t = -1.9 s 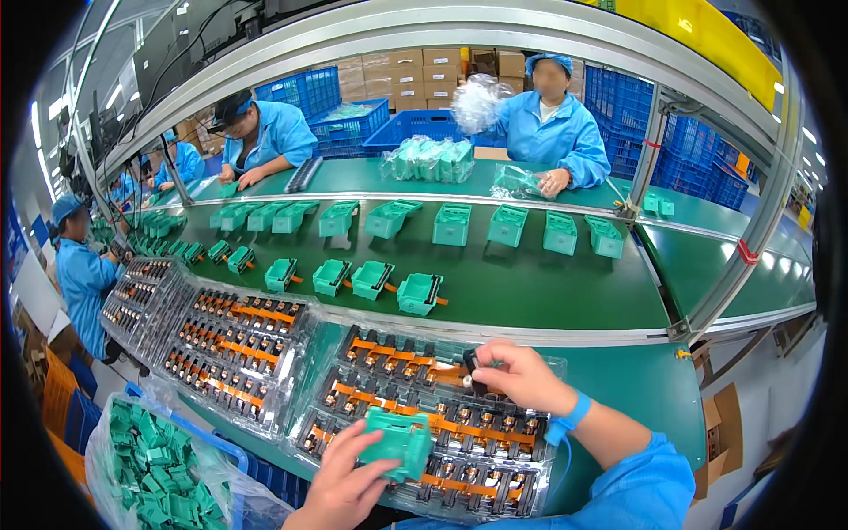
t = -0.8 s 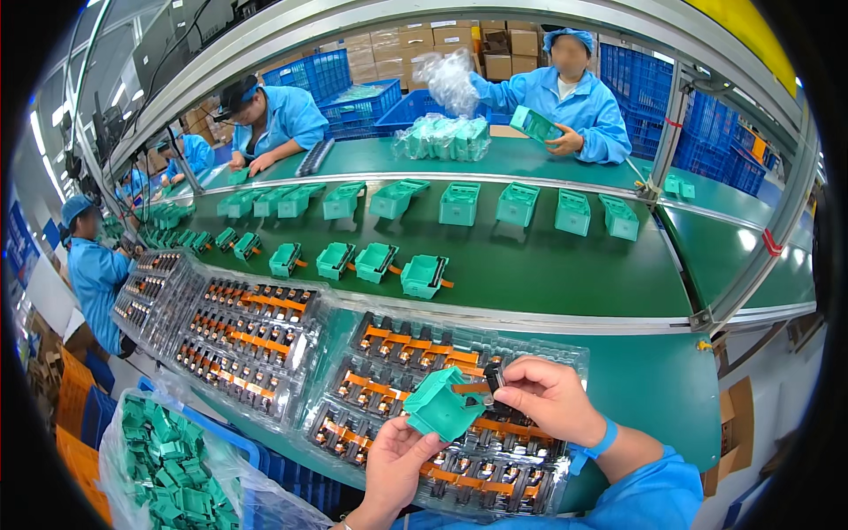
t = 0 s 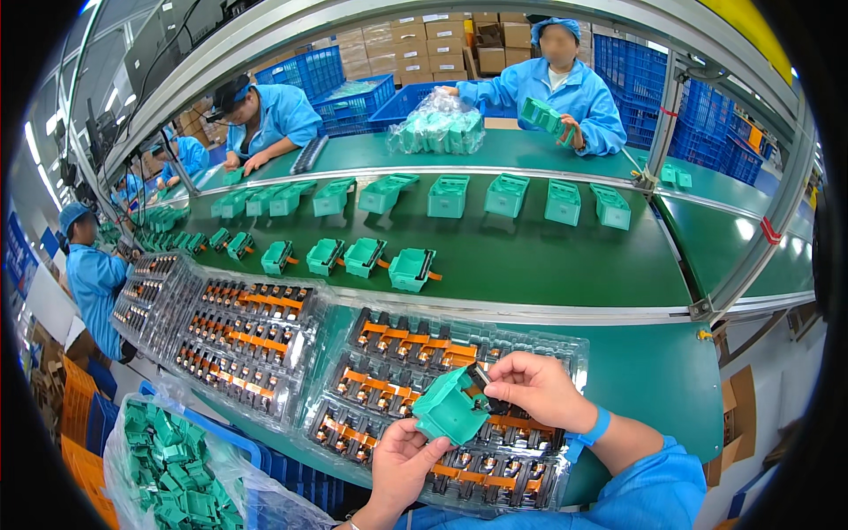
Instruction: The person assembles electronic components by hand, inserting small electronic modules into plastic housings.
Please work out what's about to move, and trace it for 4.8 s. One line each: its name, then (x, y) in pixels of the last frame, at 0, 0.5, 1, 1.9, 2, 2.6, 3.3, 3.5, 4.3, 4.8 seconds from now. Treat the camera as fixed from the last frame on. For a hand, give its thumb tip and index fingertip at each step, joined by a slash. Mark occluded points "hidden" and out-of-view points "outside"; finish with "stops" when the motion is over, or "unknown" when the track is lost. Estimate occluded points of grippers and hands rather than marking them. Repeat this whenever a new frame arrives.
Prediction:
green plastic housing: (450, 407) (457, 413) (460, 394) (415, 273) stops
black module with orange ribbon: (480, 382) (482, 398) (483, 376) (431, 267) stops
green plastic housing: hidden hidden hidden hidden hidden (180, 451) (196, 471) (247, 440) (417, 383) (424, 392)
black module with orange ribbon: hidden hidden hidden hidden hidden hidden (462, 343) (469, 337) (484, 348) (466, 372)
left hand: (443, 442)/(431, 423) (446, 448)/(434, 427) (430, 450)/(400, 418) (200, 469)/(183, 453) (205, 451)/(187, 432) (182, 465)/(167, 441) (175, 475)/(181, 463) (234, 449)/(246, 433) (395, 406)/(401, 391) (414, 424)/(408, 408)
right hand: (487, 392)/(487, 381) (484, 408)/(485, 398) (499, 388)/(500, 377) (488, 255)/(486, 259) (496, 258)/(495, 257) (454, 368)/(447, 356) (463, 352)/(469, 342) (484, 343)/(475, 323) (489, 354)/(484, 348) (474, 391)/(475, 374)

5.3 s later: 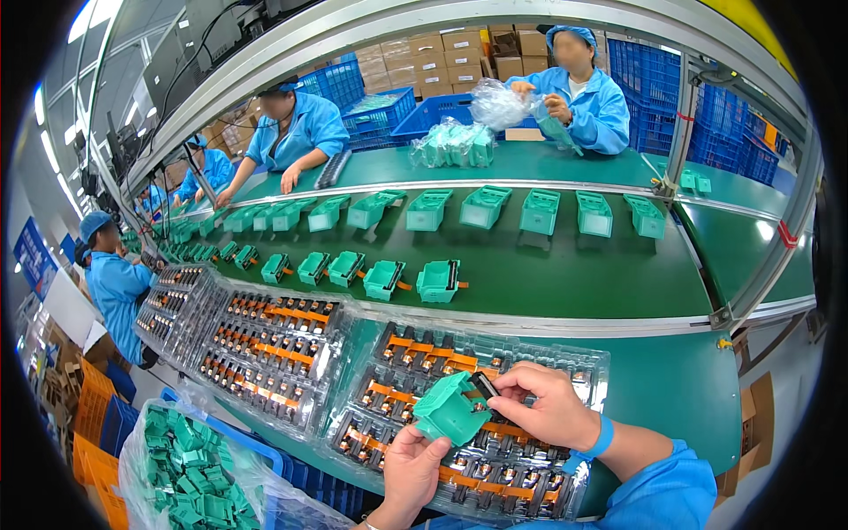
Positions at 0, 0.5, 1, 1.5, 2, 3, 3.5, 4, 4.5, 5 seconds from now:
green plastic housing: (452, 409) (458, 416) (463, 415) (476, 344) (485, 281) (435, 292) stops
black module with orange ribbon: (486, 388) (485, 400) (490, 404) (498, 334) (500, 274) (451, 287) stops
green plastic housing: hidden hidden hidden hidden hidden hidden (184, 436) (295, 478) (437, 414) (446, 421)
black module with orange ribbon: hidden hidden hidden hidden hidden hidden (426, 363) (485, 345) (489, 388) (472, 398)
left hand: (443, 440)/(434, 424) (450, 447)/(440, 430) (457, 448)/(445, 428) (426, 485)/(414, 469) (238, 520)/(229, 509) (192, 447)/(179, 434) (188, 446)/(174, 430) (275, 477)/(291, 464) (434, 440)/(404, 405) (447, 447)/(418, 406)
right hand: (495, 402)/(497, 388) (487, 405)/(487, 395) (492, 414)/(496, 401) (515, 340)/(514, 332) (504, 274)/(508, 275) (473, 385)/(466, 371) (437, 376)/(441, 359) (501, 355)/(496, 330) (498, 401)/(496, 388) (482, 412)/(487, 399)

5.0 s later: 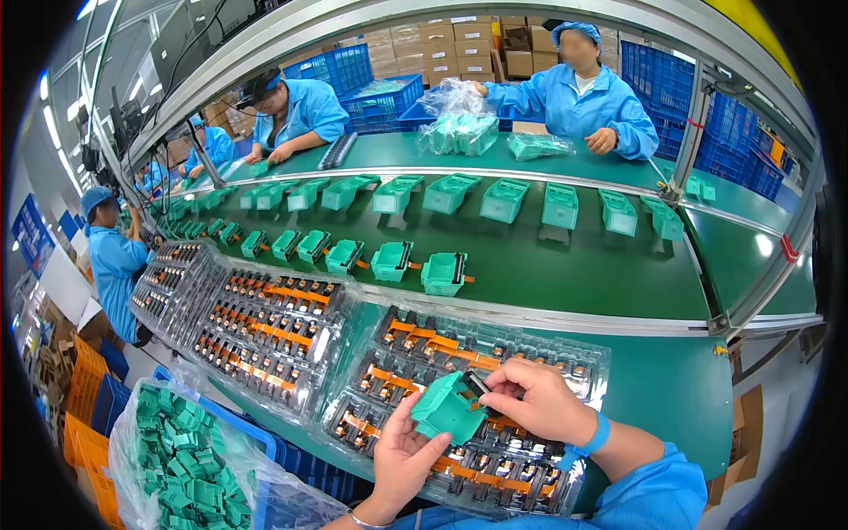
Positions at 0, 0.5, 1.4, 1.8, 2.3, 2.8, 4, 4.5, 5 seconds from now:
green plastic housing: (448, 409) (451, 415) (454, 331) (484, 278) (449, 279) stops
black module with orange ribbon: (478, 387) (475, 399) (476, 321) (502, 272) (466, 275) stops
green plastic housing: hidden hidden hidden hidden hidden (181, 444) (472, 413) (451, 393) (458, 399)
black module with orange ribbon: hidden hidden hidden hidden hidden hidden (499, 359) (512, 355) (493, 379)
left hand: (448, 436)/(419, 393) (450, 442)/(422, 399) (434, 460)/(417, 427) (274, 513)/(266, 498) (199, 445)/(192, 425) (178, 460)/(175, 445) (439, 432)/(429, 392) (438, 421)/(424, 404) (448, 428)/(431, 408)
right hand: (485, 402)/(490, 389) (480, 405)/(483, 394) (505, 316)/(500, 304) (518, 264)/(522, 265) (532, 275)/(531, 271) (451, 351)/(444, 335) (491, 399)/(490, 362) (523, 370)/(516, 342) (503, 397)/(508, 383)

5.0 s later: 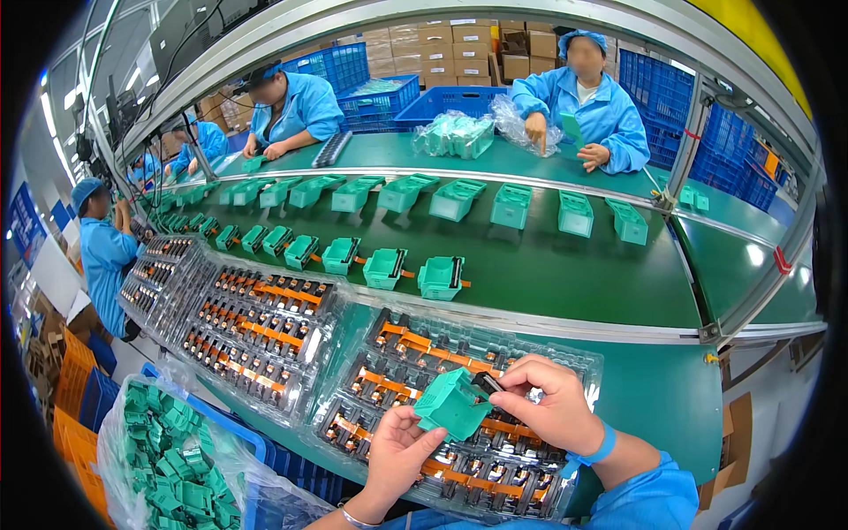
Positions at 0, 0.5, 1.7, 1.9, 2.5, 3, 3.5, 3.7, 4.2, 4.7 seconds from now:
green plastic housing: (452, 404) (455, 409) (522, 283) (510, 284) (474, 286) stops
black module with orange ribbon: (489, 386) (481, 392) (548, 274) (534, 274) (487, 279) stops
green plastic housing: hidden hidden hidden hidden (220, 470) (174, 479) (320, 456) (382, 430) (431, 417) (436, 424)
black module with orange ribbon: hidden hidden hidden hidden hidden (394, 340) (444, 344) (473, 355) (480, 398) (467, 405)
left hand: (440, 432)/(424, 412) (444, 437)/(427, 416) (318, 507)/(302, 493) (215, 490)/(198, 472) (229, 476)/(219, 471) (167, 493)/(154, 480) (295, 475)/(295, 447) (365, 454)/(359, 432) (421, 439)/(402, 424) (430, 443)/(411, 428)
right hand: (497, 402)/(502, 389) (491, 402)/(497, 390) (546, 274)/(554, 274) (534, 273)/(539, 277) (513, 327)/(507, 323) (395, 360)/(390, 336) (438, 340)/(444, 327) (483, 361)/(475, 347) (486, 415)/(492, 400) (474, 417)/(480, 407)

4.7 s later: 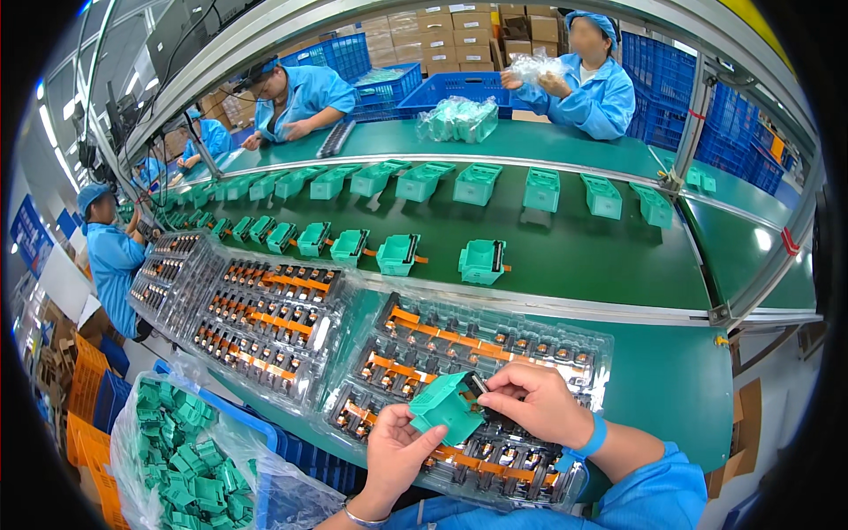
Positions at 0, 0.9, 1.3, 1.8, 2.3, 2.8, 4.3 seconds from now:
green plastic housing: (447, 408) (458, 418) (534, 285) (521, 260) (468, 267) stops
black module with orange ribbon: (477, 388) (483, 404) (564, 279) (539, 255) (487, 263) stops
green plastic housing: hidden hidden hidden hidden hidden (182, 460) (452, 405)
black module with orange ribbon: hidden hidden hidden hidden hidden (388, 317) (481, 415)
left hand: (440, 428)/(421, 413) (448, 436)/(431, 417) (424, 458)/(415, 436) (218, 472)/(209, 458) (247, 471)/(236, 457) (172, 462)/(172, 453) (435, 428)/(413, 398)
right hand: (485, 400)/(490, 390) (484, 416)/(490, 403) (575, 275)/(580, 274) (545, 246)/(549, 252) (477, 297)/(473, 291) (373, 329)/(383, 306) (485, 419)/(478, 412)

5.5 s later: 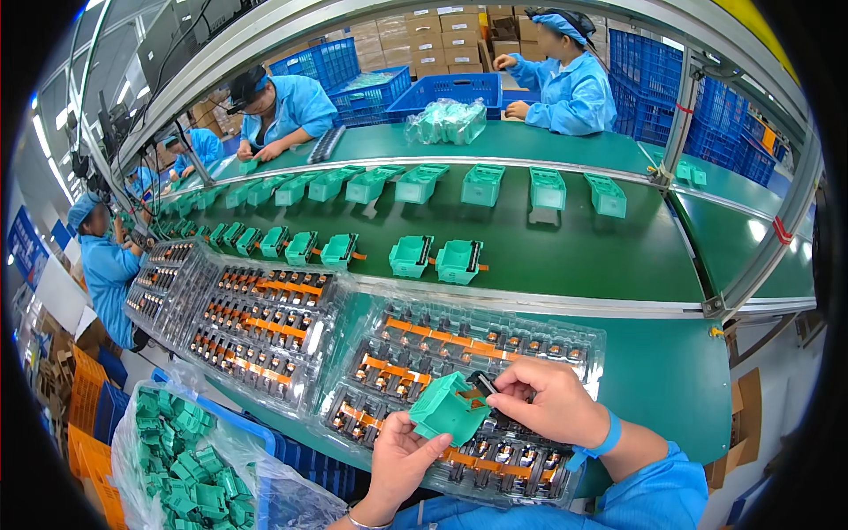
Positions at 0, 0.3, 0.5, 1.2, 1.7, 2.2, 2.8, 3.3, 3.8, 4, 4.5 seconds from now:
green plastic housing: (449, 409) (451, 412) (453, 415) (458, 391) (525, 252) (517, 252) (496, 263) (496, 263) (496, 263) (496, 263) hidden
black module with orange ribbon: (485, 387) (479, 389) (476, 399) (487, 385) (542, 248) (532, 246) (512, 258) (512, 258) (512, 258) (512, 258) hidden
knotted clear plastic bag of green housings: (132, 484) (132, 484) (132, 484) (132, 484) (132, 484) outside (180, 520) (168, 524) hidden hidden hidden
left hand: (446, 438)/(427, 417) (449, 441)/(431, 420) (447, 442)/(431, 423) (438, 453)/(406, 420) (332, 521)/(318, 513) outside/(154, 527) (99, 430)/(105, 419) (98, 433)/(103, 422) (124, 492)/(112, 465) (133, 511)/(116, 476) outside
right hand: (493, 402)/(502, 391) (489, 402)/(494, 392) (482, 405)/(485, 395) (502, 383)/(509, 370) (548, 240)/(552, 243) (546, 233)/(549, 235) (549, 253)/(546, 251) (565, 293)/(558, 282) outside/(151, 512) unknown

